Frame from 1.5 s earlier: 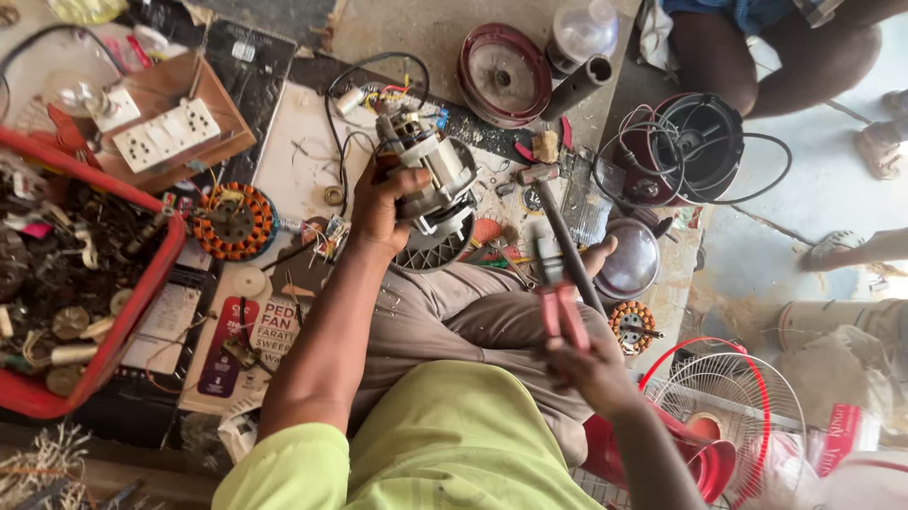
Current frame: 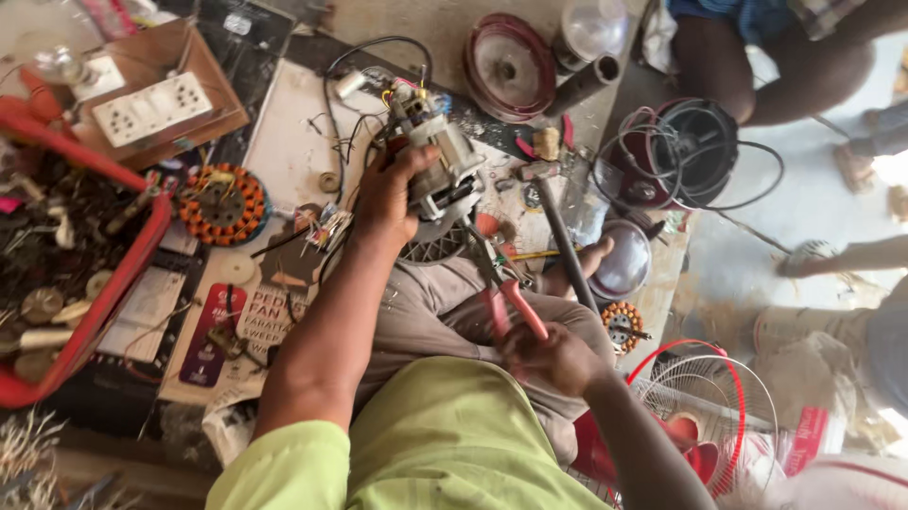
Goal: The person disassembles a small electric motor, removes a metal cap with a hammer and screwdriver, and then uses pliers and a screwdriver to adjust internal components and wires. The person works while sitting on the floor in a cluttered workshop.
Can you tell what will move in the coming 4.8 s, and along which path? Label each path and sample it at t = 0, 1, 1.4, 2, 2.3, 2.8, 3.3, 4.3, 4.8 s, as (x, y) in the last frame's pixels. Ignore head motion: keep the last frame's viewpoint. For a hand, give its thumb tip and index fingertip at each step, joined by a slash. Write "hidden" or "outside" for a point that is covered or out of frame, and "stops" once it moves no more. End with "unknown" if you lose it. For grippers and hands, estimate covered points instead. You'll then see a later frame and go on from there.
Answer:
small electric motor with wires: (434, 163) (434, 153) (431, 141) (431, 138) (431, 143) (429, 136) (430, 143) (458, 160) (456, 170)
red-handled pliers: (501, 288) (516, 287) (523, 296) (521, 294) (517, 284) (513, 272) (542, 321) (552, 372) (552, 372)
left hand: (438, 131)/(432, 112) (460, 158)/(433, 127) (459, 167)/(431, 135) (460, 168)/(437, 133) (461, 161)/(443, 133) (464, 155)/(436, 126) (456, 143)/(438, 127) (473, 217)/(438, 132) (447, 252)/(408, 180)
right hand: (502, 359)/(489, 350) (525, 337)/(511, 312) (530, 349)/(513, 329) (532, 348)/(512, 334) (531, 331)/(505, 309) (529, 335)/(504, 291) (554, 379)/(543, 369) (628, 374)/(612, 360) (464, 222)/(469, 206)

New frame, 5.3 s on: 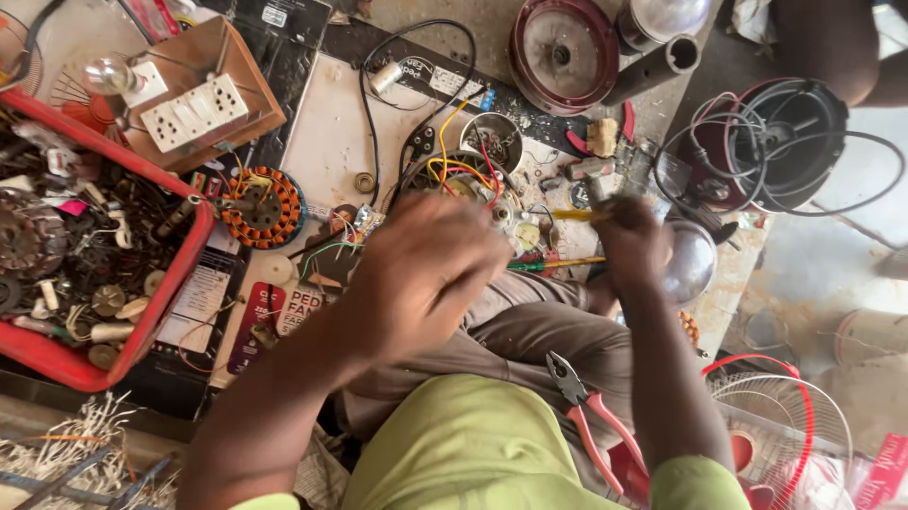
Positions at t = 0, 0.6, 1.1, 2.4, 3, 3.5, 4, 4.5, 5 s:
small electric motor with wires: (482, 210) (494, 224) stops
yellow-handled screwdriver: (579, 214) (645, 181) (554, 189) (543, 207) (537, 203) (531, 215) stops
left hand: (494, 271)/(494, 260) (510, 226)/(507, 191) (520, 219)/(521, 193) (516, 223)/(522, 198) (517, 222)/(520, 196) stops
right hand: (586, 211)/(593, 193) (672, 183)/(735, 110) (570, 195)/(609, 129) (571, 186)/(597, 136) (564, 180)/(588, 146) (564, 203)/(582, 154) (548, 190)/(573, 142) (555, 194)/(568, 161) (550, 200)/(581, 149)

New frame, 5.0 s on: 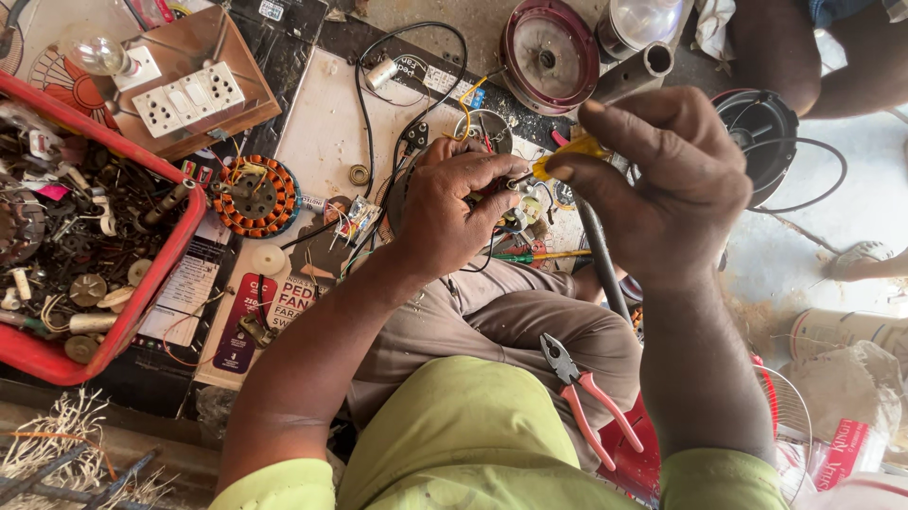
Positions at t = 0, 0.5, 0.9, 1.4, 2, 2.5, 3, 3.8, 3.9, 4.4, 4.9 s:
small electric motor with wires: (497, 200) (497, 199) (498, 197) (494, 197) (498, 202) (499, 195) (510, 206) (431, 201) (418, 201) (495, 195) (482, 192)
red-handled pliers: (576, 384) (576, 384) (576, 384) (576, 384) (576, 384) (576, 384) (576, 384) (598, 380) (611, 358) (601, 292) (540, 269)
yellow-handled screwdriver: (559, 160) (555, 163) (553, 163) (554, 160) (598, 210) (529, 234) (522, 250) stops
left hand: (519, 200)/(523, 165) (518, 199)/(523, 166) (517, 206)/(522, 164) (524, 202)/(508, 175) (514, 200)/(514, 161) (518, 211)/(500, 159) (515, 201)/(519, 179) (420, 190)/(420, 171) (405, 190)/(408, 167) (495, 226)/(494, 154) (487, 198)/(472, 161)
right hand: (566, 160)/(598, 107) (568, 155)/(588, 104) (567, 172)/(578, 131) (554, 157)/(573, 120) (622, 195)/(650, 208) (536, 222)/(541, 222) (644, 418)/(637, 412) (578, 426)/(562, 419) (589, 413)/(572, 399) (594, 354)/(577, 329) (567, 345)/(531, 316)

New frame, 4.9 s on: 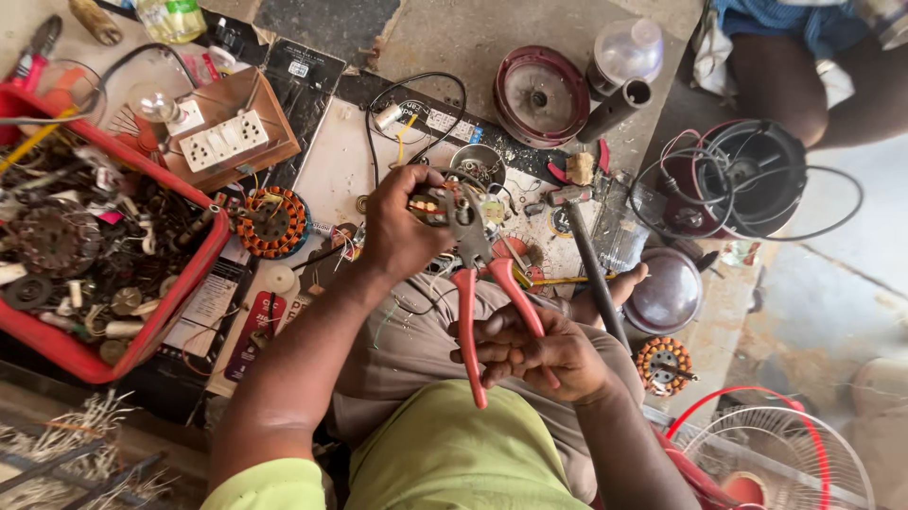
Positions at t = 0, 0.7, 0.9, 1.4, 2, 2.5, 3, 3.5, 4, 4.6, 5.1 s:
small electric motor with wires: (451, 213) (441, 212) (428, 226) (435, 215) (432, 215) (452, 209) (446, 209) (447, 215) (450, 211) (446, 151) (460, 199)
red-handled pliers: (482, 273) (480, 281) (450, 286) (398, 261) (440, 271) (461, 265) (450, 266) (445, 278) (607, 289) (571, 319) (554, 335)
left hand: (457, 218)/(440, 184) (449, 241)/(434, 195) (437, 234)/(426, 187) (451, 211)/(443, 171) (435, 210)/(431, 169) (452, 221)/(458, 177) (483, 219)/(449, 181) (478, 211)/(452, 159) (467, 252)/(438, 153) (466, 181)/(456, 136) (453, 206)/(471, 167)
right hand: (527, 357)/(493, 328) (503, 391)/(472, 341) (461, 376)/(437, 345) (401, 338)/(402, 318) (446, 376)/(416, 325) (488, 403)/(424, 346) (475, 405)/(417, 348) (460, 399)/(411, 320) (619, 383)/(609, 329) (552, 395)/(553, 373) (545, 414)/(548, 377)

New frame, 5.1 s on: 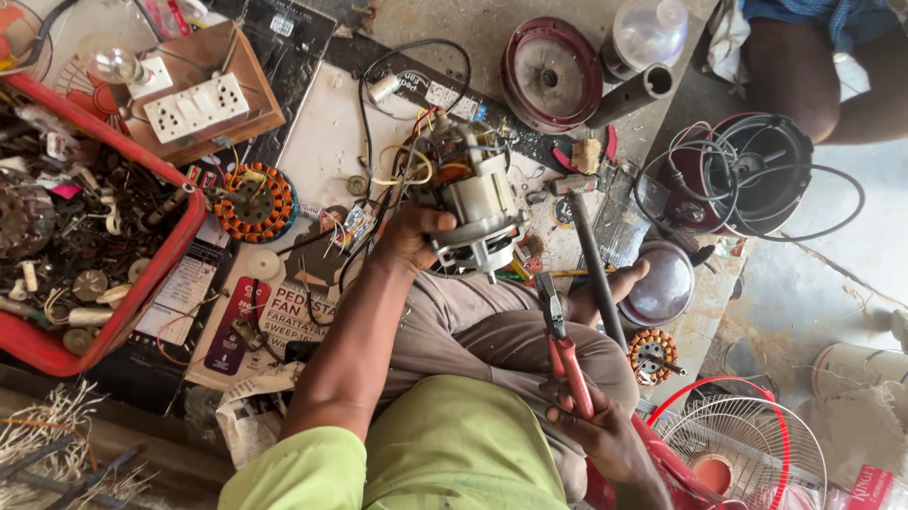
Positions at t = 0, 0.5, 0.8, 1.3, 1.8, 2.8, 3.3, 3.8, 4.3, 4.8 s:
small electric motor with wires: (471, 198) (472, 183) (476, 186) (481, 188) (486, 191) (478, 197) (477, 195) (473, 196) (451, 166) (466, 217)
red-handled pliers: (560, 340) (530, 330) (530, 326) (535, 324) (541, 323) (516, 319) (521, 325) (546, 350) (563, 353) (563, 353)
left hand: (465, 208)/(483, 161) (486, 176)/(487, 157) (492, 183)/(486, 154) (506, 167)/(500, 152) (508, 166)/(501, 146) (498, 180)/(487, 149) (497, 176)/(482, 143) (494, 189)/(486, 169) (473, 212)/(457, 138) (482, 258)/(467, 176)
right hand: (544, 414)/(547, 375) (525, 394)/(526, 368) (524, 386)/(528, 362) (529, 405)/(521, 391) (558, 396)/(544, 376) (565, 407)/(553, 398) (557, 417)/(543, 396) (579, 445)/(563, 425) (624, 393)/(623, 385) (525, 173)/(532, 180)

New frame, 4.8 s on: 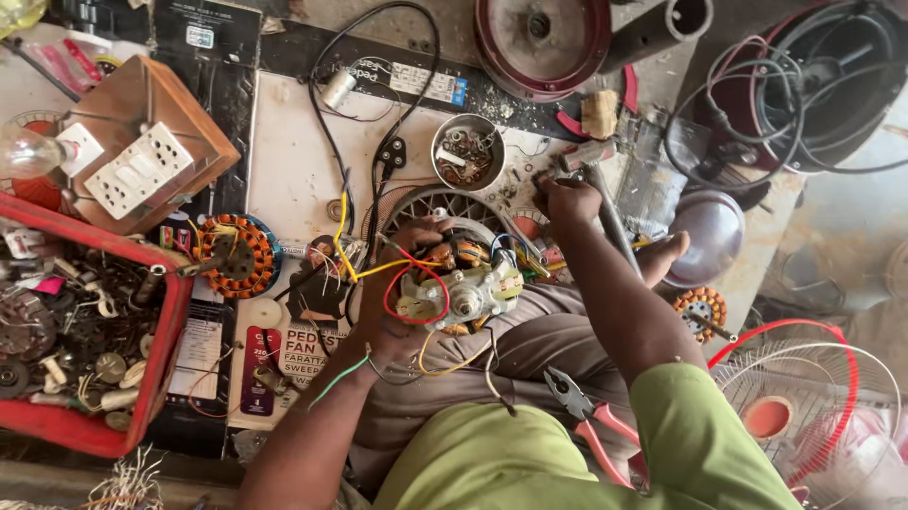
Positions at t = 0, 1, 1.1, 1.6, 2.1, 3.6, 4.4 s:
small electric motor with wires: (457, 280) (432, 282) (431, 280) (431, 279) (434, 276) (459, 298) (455, 281)
small carbon brush with spring: (543, 180) (514, 285) (512, 285) (510, 287) (513, 289) (501, 280) (496, 282)
left hand: (485, 323)/(449, 232) (453, 331)/(425, 215) (453, 332)/(428, 219) (453, 332)/(432, 228) (456, 334)/(439, 232) (469, 329)/(466, 309) (484, 257)/(474, 223)
right hand: (530, 155)/(539, 160) (510, 284)/(510, 274) (506, 283)/(506, 276) (497, 289)/(500, 271) (522, 293)/(522, 278) (497, 277)/(497, 264) (497, 283)/(500, 276)

